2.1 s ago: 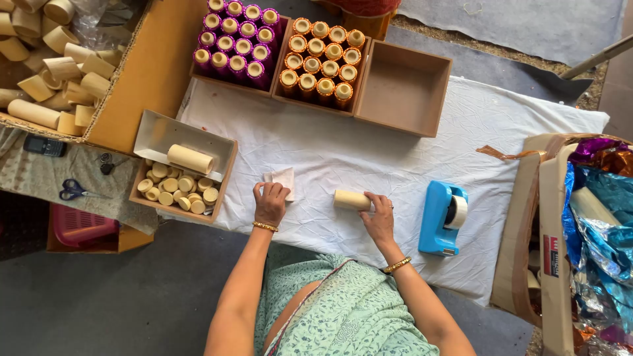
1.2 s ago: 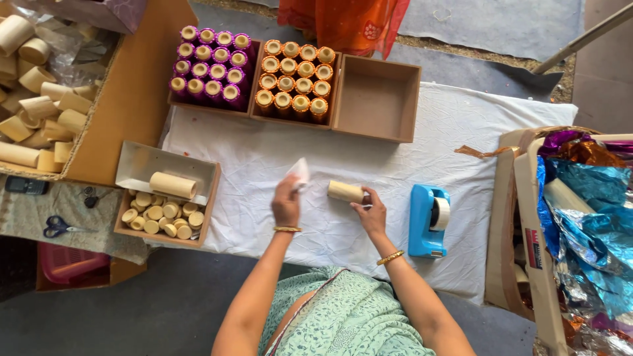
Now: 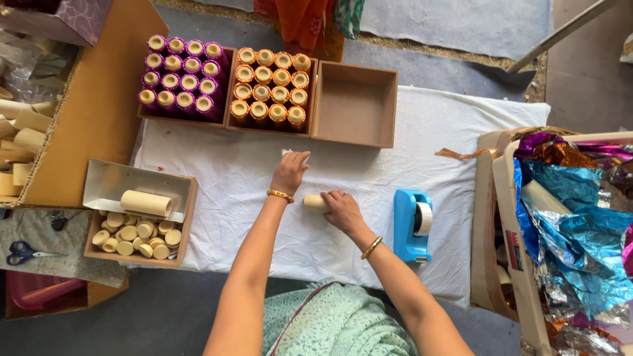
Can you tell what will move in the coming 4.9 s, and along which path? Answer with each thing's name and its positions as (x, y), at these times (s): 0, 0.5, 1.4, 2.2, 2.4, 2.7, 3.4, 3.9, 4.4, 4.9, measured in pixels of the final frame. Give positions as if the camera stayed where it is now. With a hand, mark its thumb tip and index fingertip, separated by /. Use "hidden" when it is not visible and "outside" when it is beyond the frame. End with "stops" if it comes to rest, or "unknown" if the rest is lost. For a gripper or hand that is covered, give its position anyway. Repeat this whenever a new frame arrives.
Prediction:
cream cardboard tube: (320, 203) (318, 205) (294, 216) (322, 199) (319, 200) (322, 203) (321, 209) (316, 209) (314, 213) (316, 220)
small white cloth: (294, 158) hidden hidden (304, 187) (330, 202) (310, 197) (313, 209) (310, 213) (307, 218) (304, 222)
left hand: (305, 162)/(307, 151) (290, 207)/(304, 192) (263, 214)/(269, 196) (303, 197)/(307, 177) (336, 210)/(340, 192) (326, 207)/(327, 194) (315, 213)/(320, 197) (336, 216)/(336, 210) (338, 213)/(336, 211) (309, 216)/(309, 209)
right hand: (325, 216)/(322, 194) (326, 218)/(320, 198) (307, 223)/(296, 209) (324, 209)/(326, 189) (335, 205)/(340, 193) (330, 211)/(347, 193) (328, 221)/(341, 197) (334, 218)/(340, 199) (332, 218)/(339, 198) (322, 231)/(336, 207)

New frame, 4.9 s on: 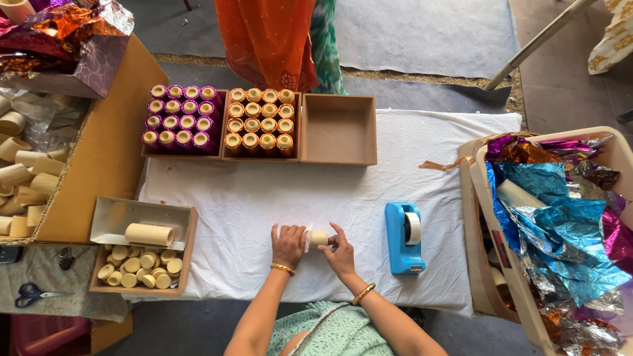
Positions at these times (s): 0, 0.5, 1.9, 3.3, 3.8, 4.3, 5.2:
small white cloth: (301, 240) (317, 240) (317, 235) (311, 234) (320, 233) (335, 229) (307, 236)
left hand: (305, 233)/(304, 227) (317, 238)/(316, 232) (319, 232)/(320, 223) (316, 231)/(317, 225) (322, 227)/(323, 223) (338, 228)/(340, 221) (308, 226)/(310, 225)
right hand: (319, 248)/(330, 223) (323, 250)/(330, 227) (332, 243)/(336, 234) (327, 245)/(339, 224) (337, 243)/(341, 226) (336, 230)/(344, 220) (325, 246)/(335, 226)

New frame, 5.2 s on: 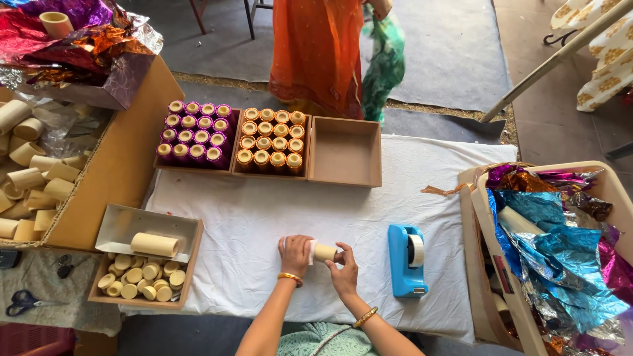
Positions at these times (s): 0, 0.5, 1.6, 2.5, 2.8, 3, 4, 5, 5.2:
cream cardboard tube: (319, 251) (325, 253) (330, 259) (332, 249) (333, 249) (329, 251) (325, 255) (332, 264) (339, 262)
small white cloth: (310, 251) (318, 252) hidden (320, 248) (324, 249) hidden hidden hidden hidden
left hand: (310, 241)/(313, 240) (320, 243)/(322, 244) (333, 251)/(333, 251) (341, 243)/(349, 231) (329, 250)/(326, 241) (331, 240)/(329, 242) (339, 244)/(342, 245) (332, 252)/(334, 255) (339, 252)/(340, 254)
right hand: (327, 261)/(338, 242) (332, 267)/(333, 249) (336, 263)/(341, 256) (343, 252)/(348, 248) (340, 259)/(348, 250) (336, 260)/(343, 252) (337, 262)/(343, 251) (340, 274)/(348, 264) (344, 273)/(351, 267)

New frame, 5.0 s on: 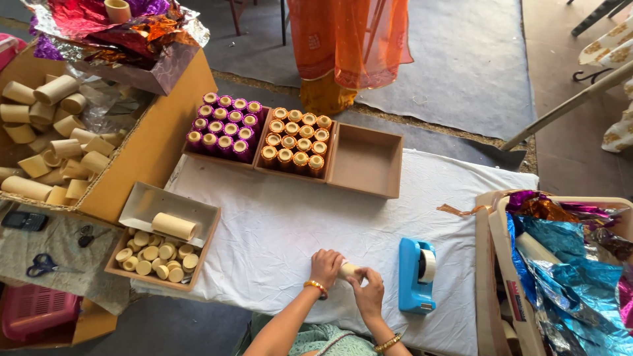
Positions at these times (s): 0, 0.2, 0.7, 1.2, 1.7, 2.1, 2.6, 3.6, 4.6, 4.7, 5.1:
cream cardboard tube: (341, 267) (349, 266) (348, 260) (346, 254) (344, 247) (349, 252) (345, 257) (352, 264) (354, 258) (354, 258) (350, 250)
small white cloth: hidden hidden (351, 258) (357, 250) (339, 248) hidden hidden (345, 259) (347, 251) (349, 243) (327, 253)
left hand: (343, 256)/(344, 258) (350, 256)/(350, 258) (349, 253)/(353, 250) (357, 246)/(360, 248) (341, 243)/(346, 241) (351, 247)/(355, 244) (343, 248)/(347, 250) (344, 252)/(347, 256) (351, 246)/(350, 246) (352, 237)/(351, 237) (325, 255)/(322, 231)
right hand: (349, 278)/(358, 268) (352, 278)/(360, 273) (356, 271)/(358, 267) (356, 264)/(359, 260) (353, 261)/(358, 256) (353, 260)/(361, 252) (348, 269)/(358, 260) (354, 269)/(366, 262) (355, 268)/(367, 258) (354, 268)/(367, 257) (351, 264)/(362, 243)

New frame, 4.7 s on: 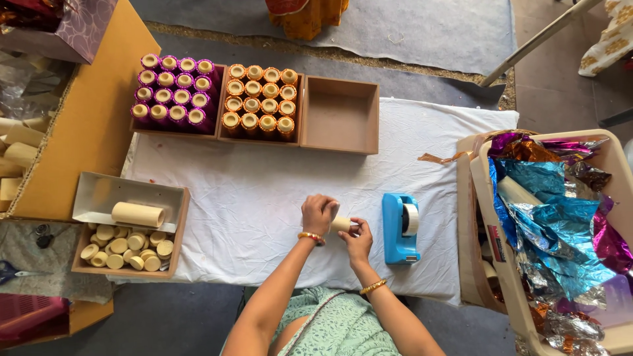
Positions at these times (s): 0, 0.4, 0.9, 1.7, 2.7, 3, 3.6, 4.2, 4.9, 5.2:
cream cardboard tube: (338, 223) (333, 218) (340, 205) (338, 206) (344, 203) (327, 210) (327, 220) (325, 225) (333, 233) (332, 231)
small white cloth: (331, 210) (310, 221) (291, 216) (286, 221) (288, 212) (318, 202) (327, 217) (331, 221) stops
left hand: (334, 203)/(333, 203) (309, 224)/(303, 200) (286, 211)/(277, 218) (277, 230)/(269, 213) (290, 214)/(286, 218) (322, 210)/(319, 210) (331, 214)/(331, 215) (318, 213)/(320, 217) (332, 220)/(336, 218) (331, 217)/(332, 217)
right hand: (340, 233)/(351, 220) (335, 231)/(344, 210) (339, 219)/(342, 198) (303, 225)/(298, 223) (350, 211)/(354, 216) (330, 220)/(336, 217) (331, 231)/(337, 228) (330, 235)/(338, 230) stops

